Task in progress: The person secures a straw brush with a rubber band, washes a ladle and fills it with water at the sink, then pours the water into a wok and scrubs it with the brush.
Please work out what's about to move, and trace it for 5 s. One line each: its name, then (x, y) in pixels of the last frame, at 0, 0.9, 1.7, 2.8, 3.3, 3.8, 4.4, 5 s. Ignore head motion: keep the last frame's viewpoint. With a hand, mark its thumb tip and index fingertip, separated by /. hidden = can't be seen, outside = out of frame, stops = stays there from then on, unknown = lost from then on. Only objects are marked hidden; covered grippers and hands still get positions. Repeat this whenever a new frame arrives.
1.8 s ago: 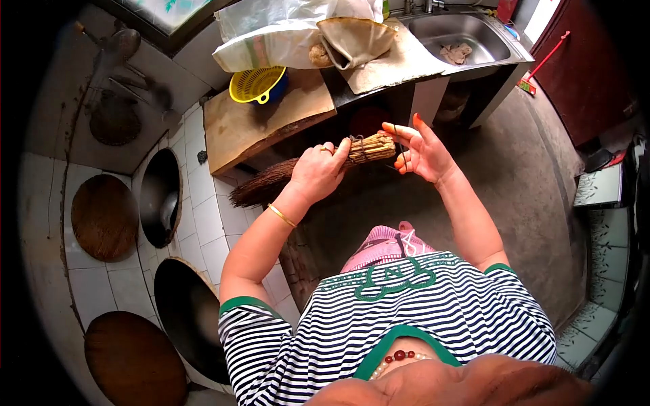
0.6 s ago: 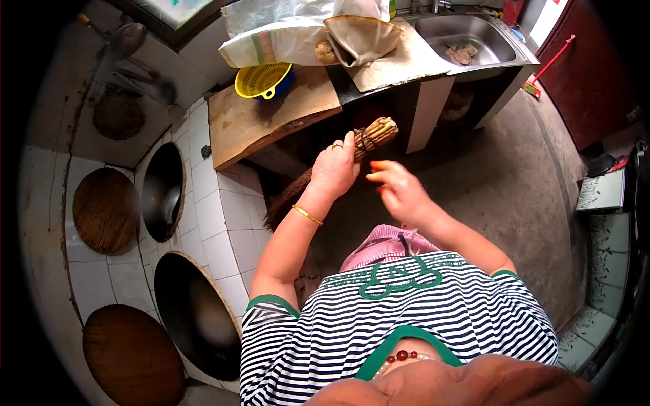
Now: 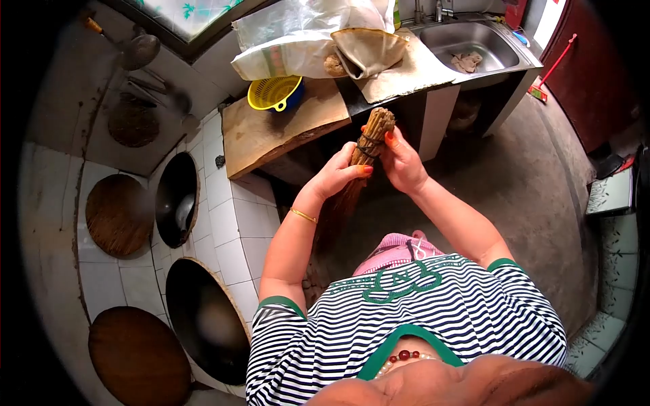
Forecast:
straw brush: (352, 181) (333, 174) (326, 186) (324, 186) (325, 185) (329, 185) (329, 189) (333, 190)
black rubber band: (369, 148) (342, 136) (338, 141) (336, 144) (336, 146) (341, 153) (345, 157) (345, 156)
left hand: (369, 169)/(366, 155) (335, 140)/(346, 129) (338, 151)/(344, 140) (330, 150)/(341, 144) (333, 152)/(339, 141) (342, 161)/(341, 139) (344, 169)/(347, 147) (345, 169)/(348, 149)
right hand: (391, 133)/(375, 119) (352, 142)/(360, 128) (352, 141)/(351, 135) (349, 144)/(351, 140) (348, 147)/(350, 145) (356, 144)/(356, 145) (362, 147)/(358, 147) (374, 145)/(372, 147)

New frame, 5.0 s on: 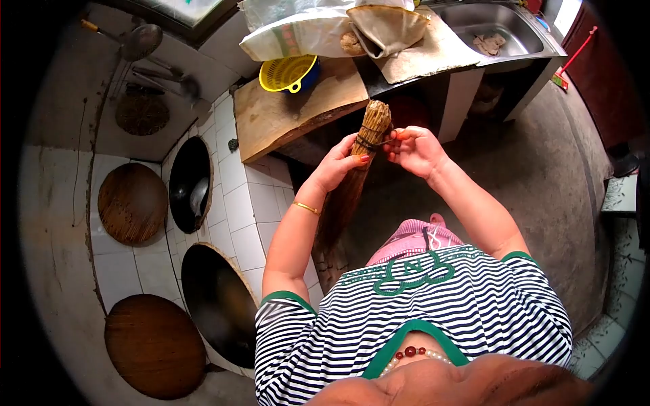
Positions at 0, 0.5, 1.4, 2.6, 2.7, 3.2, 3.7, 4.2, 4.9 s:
straw brush: (353, 180) (346, 177) (339, 161) (316, 144) (317, 146) (323, 144) (328, 153) (321, 149) (306, 170)
black rubber band: (367, 144) (362, 141) (371, 132) (373, 164) (372, 166) (375, 173) (372, 174) (360, 169) (347, 177)
left hand: (366, 158)/(369, 135) (360, 154)/(365, 137) (339, 129)/(337, 123) (340, 150)/(347, 147) (340, 151)/(347, 150) (347, 154)/(355, 153) (340, 159)/(353, 153) (332, 167)/(330, 151) (319, 173)/(323, 162)
right hand: (397, 132)/(395, 134) (396, 130)/(399, 132) (389, 111)/(388, 109) (366, 179)/(374, 160) (369, 182)/(379, 167) (368, 186)/(381, 173) (370, 188)/(374, 170) (369, 186)/(370, 162) (366, 191)/(362, 166)

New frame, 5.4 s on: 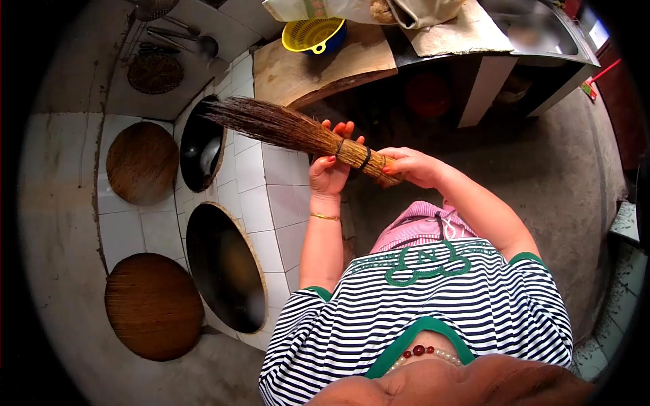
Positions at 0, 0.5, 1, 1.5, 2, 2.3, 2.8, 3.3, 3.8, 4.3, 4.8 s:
straw brush: (313, 137) (322, 138) (319, 142) (314, 139) (312, 143) (312, 142) (316, 144) (319, 132) (329, 139) (333, 141) (332, 145)
left hand: (334, 157)/(330, 122) (350, 154)/(349, 134) (348, 153)/(339, 133) (348, 156)/(341, 134) (347, 159)/(337, 134) (352, 159)/(341, 133) (360, 161)/(350, 133) (322, 135)/(332, 125) (325, 136)/(336, 128) (328, 137)/(339, 130) (327, 137)/(334, 133)
right hand: (384, 168)/(372, 162) (383, 170)/(375, 142) (385, 169)/(368, 148) (387, 169)/(363, 147) (379, 168)/(362, 134) (370, 165)/(376, 147) (369, 165)/(376, 146) (365, 174)/(374, 158) (378, 154)/(365, 154) (379, 160)/(371, 166) (378, 170)/(382, 158)

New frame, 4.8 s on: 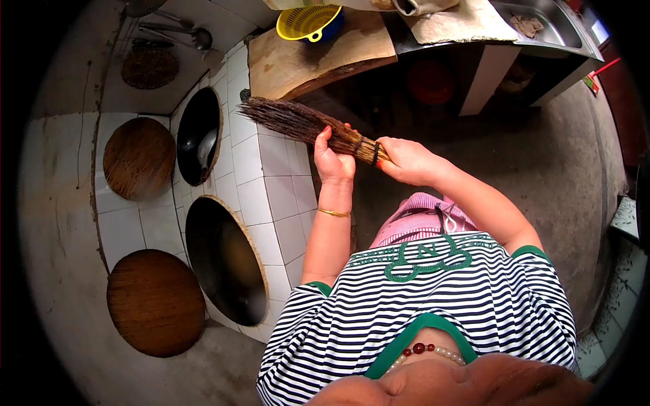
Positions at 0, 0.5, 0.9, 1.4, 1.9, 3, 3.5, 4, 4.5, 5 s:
straw brush: (331, 135) (329, 132) (327, 130) (327, 129) (330, 129) (345, 112) (334, 120) (239, 158) (199, 194) (185, 207)
black rubber band: (376, 153) (380, 151) (376, 150) (380, 151) (377, 155) (392, 141) (380, 140) (292, 168) (237, 202) (213, 213)
left hand: (325, 128)/(333, 123) (330, 127)/(335, 123) (328, 128)/(336, 122) (332, 129)/(341, 122) (327, 136)/(332, 113) (349, 121)/(359, 106) (342, 130)/(348, 111) (252, 159)/(256, 141) (202, 208)/(206, 185) (184, 216)/(184, 200)
right hand: (379, 161)/(384, 149) (372, 155)/(388, 145) (374, 163)/(388, 147) (374, 163)/(383, 147) (380, 161)/(370, 160) (402, 141)/(389, 138) (387, 139)/(380, 145) (305, 169)/(302, 151) (243, 209)/(252, 199) (217, 212)/(219, 199)

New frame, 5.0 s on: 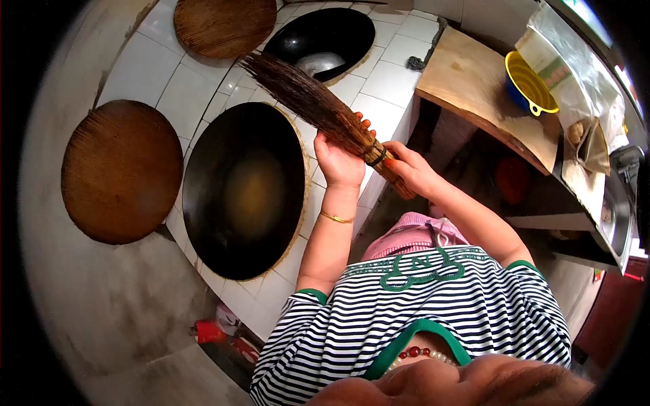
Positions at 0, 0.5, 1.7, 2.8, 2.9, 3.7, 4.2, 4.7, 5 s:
straw brush: (333, 117) (325, 55) (287, 38) (375, 6) (379, 5) (390, 3) outside (374, 1) (372, 2)
black rubber band: (379, 159) (370, 76) (324, 48) (387, 22) (390, 21) (402, 21) (399, 15) (389, 16) (387, 18)
large metal water ladle: (320, 66) (320, 66) (320, 66) (330, 51) (329, 53) (326, 33) (335, 36) (248, 78) (212, 75)
left hand: (326, 127)/(348, 110) (316, 60)/(335, 49) (275, 42)/(291, 30) (314, 71)/(310, 60) (312, 73)/(309, 61) (330, 54)/(326, 52) (325, 55)/(330, 57) (251, 108)/(263, 101) (237, 102)/(244, 90)
right hand: (386, 163)/(383, 146) (374, 84)/(369, 75) (336, 51)/(327, 45) (386, 28)/(386, 22) (390, 26)/(389, 22) (404, 24)/(403, 17) (401, 18)/(400, 13) (391, 20)/(389, 14) (389, 22)/(386, 15)

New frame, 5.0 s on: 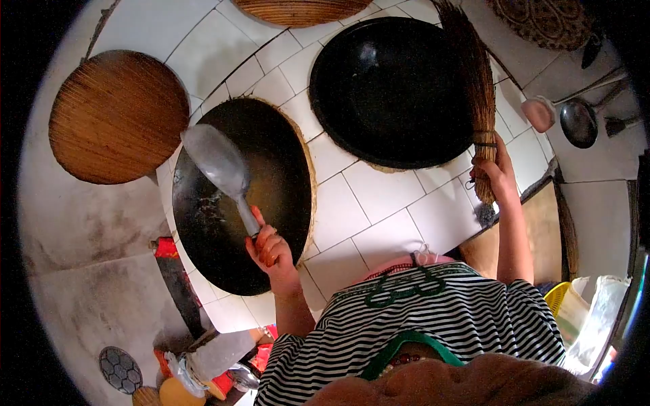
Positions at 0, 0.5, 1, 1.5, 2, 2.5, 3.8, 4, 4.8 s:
straw brush: (481, 99) (487, 108) (492, 93) (433, 69) (425, 99) (359, 146) (298, 211) (291, 178) (312, 174)
black rubber band: (484, 144) (492, 147) (495, 141) (459, 144) (421, 148) (383, 153) hidden hidden (351, 195)
large metal water ladle: (216, 159) (344, 77) (418, 100) (336, 118) (236, 178) (253, 173) (198, 204) (199, 203) (210, 199)
left hand: (248, 239)/(257, 206) (333, 137)/(330, 130) (398, 135)/(397, 140) (311, 199)/(316, 190) (250, 237)/(250, 234) (266, 224)/(267, 223) (228, 259)/(210, 249) (230, 259)/(213, 249) (239, 254)/(229, 243)
right hand: (483, 161)/(487, 130) (489, 163)/(494, 133) (495, 151)/(498, 124) (442, 97)/(440, 71) (465, 104)/(432, 78) (387, 165)/(367, 131) (344, 225)/(308, 201) (366, 196)/(321, 164) (356, 205)/(331, 162)

